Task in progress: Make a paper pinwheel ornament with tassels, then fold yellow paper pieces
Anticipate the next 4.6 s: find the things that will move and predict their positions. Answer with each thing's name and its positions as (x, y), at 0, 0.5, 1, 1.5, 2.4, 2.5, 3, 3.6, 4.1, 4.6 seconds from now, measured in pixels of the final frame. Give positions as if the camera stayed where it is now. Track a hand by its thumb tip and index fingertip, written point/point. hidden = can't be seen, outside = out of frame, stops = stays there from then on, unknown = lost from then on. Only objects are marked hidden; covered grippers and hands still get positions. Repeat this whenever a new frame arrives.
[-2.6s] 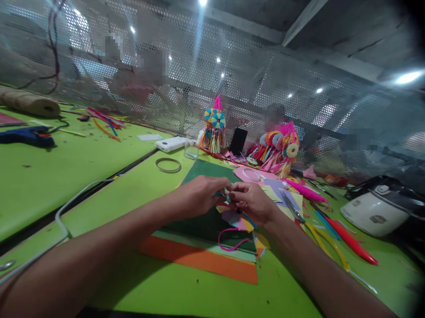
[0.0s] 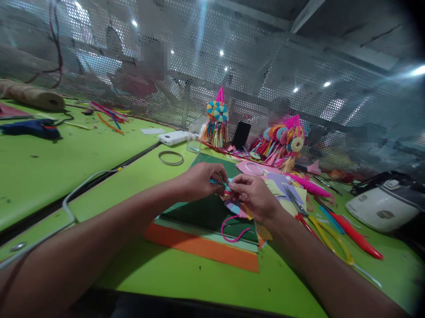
multicolored paper pinwheel with pink string: (238, 208) (240, 210) (238, 205) (237, 210) (234, 210) (234, 210) (234, 196) stops
small blue paper strip: (222, 185) (222, 186) (216, 179) (218, 183) (215, 185) (213, 184) (209, 181) (209, 183) (208, 185) (207, 186)
left hand: (224, 191)/(226, 184) (225, 193)/(232, 192) (222, 187)/(224, 181) (226, 191)/(225, 187) (219, 190)/(219, 189) (220, 190)/(218, 189) (215, 187)/(212, 186) (215, 187)/(211, 189) (209, 190)/(210, 191) (208, 190)/(210, 191)
right hand: (227, 184)/(233, 186) (230, 187)/(234, 188) (223, 191)/(222, 183) (221, 194)/(225, 193) (221, 197)/(223, 195) (220, 197)/(221, 195) (272, 168)/(269, 171) (267, 169)/(267, 167) (268, 167)/(259, 166) unknown

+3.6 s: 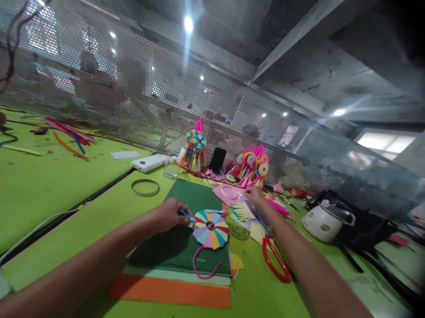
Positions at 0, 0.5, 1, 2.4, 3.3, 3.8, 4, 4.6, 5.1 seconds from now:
multicolored paper pinwheel with pink string: (211, 228) (210, 228) (210, 228) (207, 236) (202, 231) (201, 231) (202, 230) (198, 235) (200, 230)
thin white tape roll: (229, 193) (229, 193) hidden (194, 204) (193, 212) (193, 210) (193, 209) (194, 206) (195, 207)

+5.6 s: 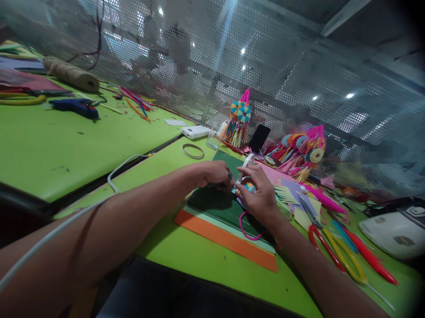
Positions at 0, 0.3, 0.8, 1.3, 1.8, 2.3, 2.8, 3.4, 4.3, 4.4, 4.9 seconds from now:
multicolored paper pinwheel with pink string: (247, 190) (248, 190) (247, 190) (247, 191) (247, 191) (248, 192) (249, 190) (244, 195) (257, 196) stops
small blue paper strip: (234, 186) (234, 187) (235, 187) (234, 187) (232, 187) (234, 188) (234, 187) (233, 182) (234, 180) stops
thin white tape roll: (246, 166) (247, 165) (248, 167) (248, 167) (251, 168) (250, 168) (247, 169) (236, 174) stops
left hand: (233, 187)/(233, 188) (232, 188)/(234, 189) (233, 187)/(234, 188) (234, 186)/(234, 187) (230, 184)/(232, 185) (233, 185)/(232, 186) (234, 186)/(234, 185) (234, 182)/(236, 182) (242, 186)/(236, 186) (242, 185)/(237, 186) (246, 184)/(238, 187)
right hand: (240, 183)/(237, 170) (240, 184)/(236, 170) (240, 185)/(237, 169) (239, 186)/(235, 170) (239, 189)/(232, 172) (241, 188)/(237, 168) (242, 187)/(238, 174) (240, 186)/(235, 181) (328, 233)/(322, 236) (345, 254)/(342, 259) (330, 245)/(319, 218)

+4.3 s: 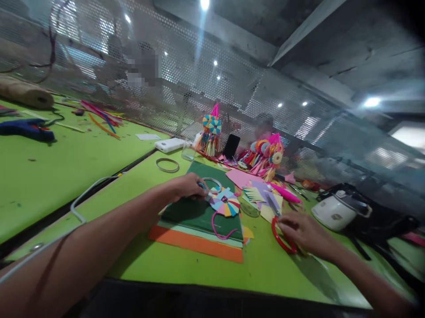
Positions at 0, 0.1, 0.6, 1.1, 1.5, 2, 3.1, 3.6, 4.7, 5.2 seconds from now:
scissors with red and yellow handles: (279, 217) (279, 217) (279, 217) (264, 217) (248, 218) (241, 220) (239, 220) (239, 220) (243, 216) (252, 213)
right hand: (279, 223)/(278, 226) (293, 237)/(292, 242) (287, 232)/(280, 212) unknown

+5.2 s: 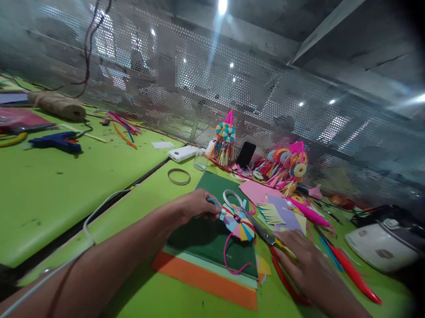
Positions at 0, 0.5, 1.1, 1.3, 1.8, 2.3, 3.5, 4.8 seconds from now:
multicolored paper pinwheel with pink string: (238, 221) (227, 222) (227, 225) (226, 229) (228, 230) (229, 231) (235, 234) (233, 235)
small blue paper strip: (215, 204) (215, 208) (219, 216) (219, 219) (219, 220) (219, 219) (223, 209) (225, 222)
scissors with red and yellow handles: (271, 239) (277, 247) stops
left hand: (225, 211)/(221, 214) (223, 215)/(220, 219) (221, 219)/(219, 222) (223, 220)/(219, 223) (222, 222)/(220, 224) (223, 222)/(220, 223) (227, 218)/(225, 222) (227, 225)/(225, 229)
right hand: (274, 251)/(267, 236) (224, 216)/(220, 218) (225, 222)/(220, 222) (226, 224)/(221, 221) (226, 222)/(222, 220) (226, 224)/(222, 223) (229, 219)/(230, 222) (231, 221)/(229, 227)

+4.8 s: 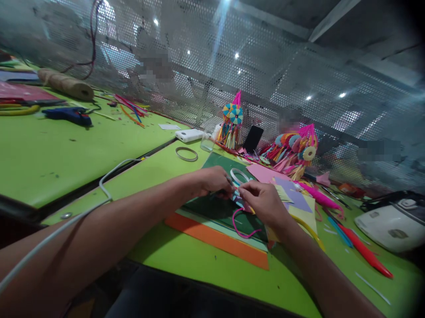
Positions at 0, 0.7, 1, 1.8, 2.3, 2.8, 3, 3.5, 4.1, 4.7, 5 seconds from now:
small blue paper strip: (234, 190) (235, 189) (234, 189) (231, 188) (231, 187) (231, 187) (231, 188) (232, 182) (233, 182) stops
right hand: (240, 189)/(238, 196) (241, 186)/(246, 195) (240, 187)/(243, 197) (241, 196)/(235, 188) (237, 192)/(233, 195) (239, 198)/(230, 191) (238, 194)/(232, 196) (236, 187)/(239, 193) (238, 189)/(245, 191) (242, 187)/(244, 186) (242, 188)/(245, 186)

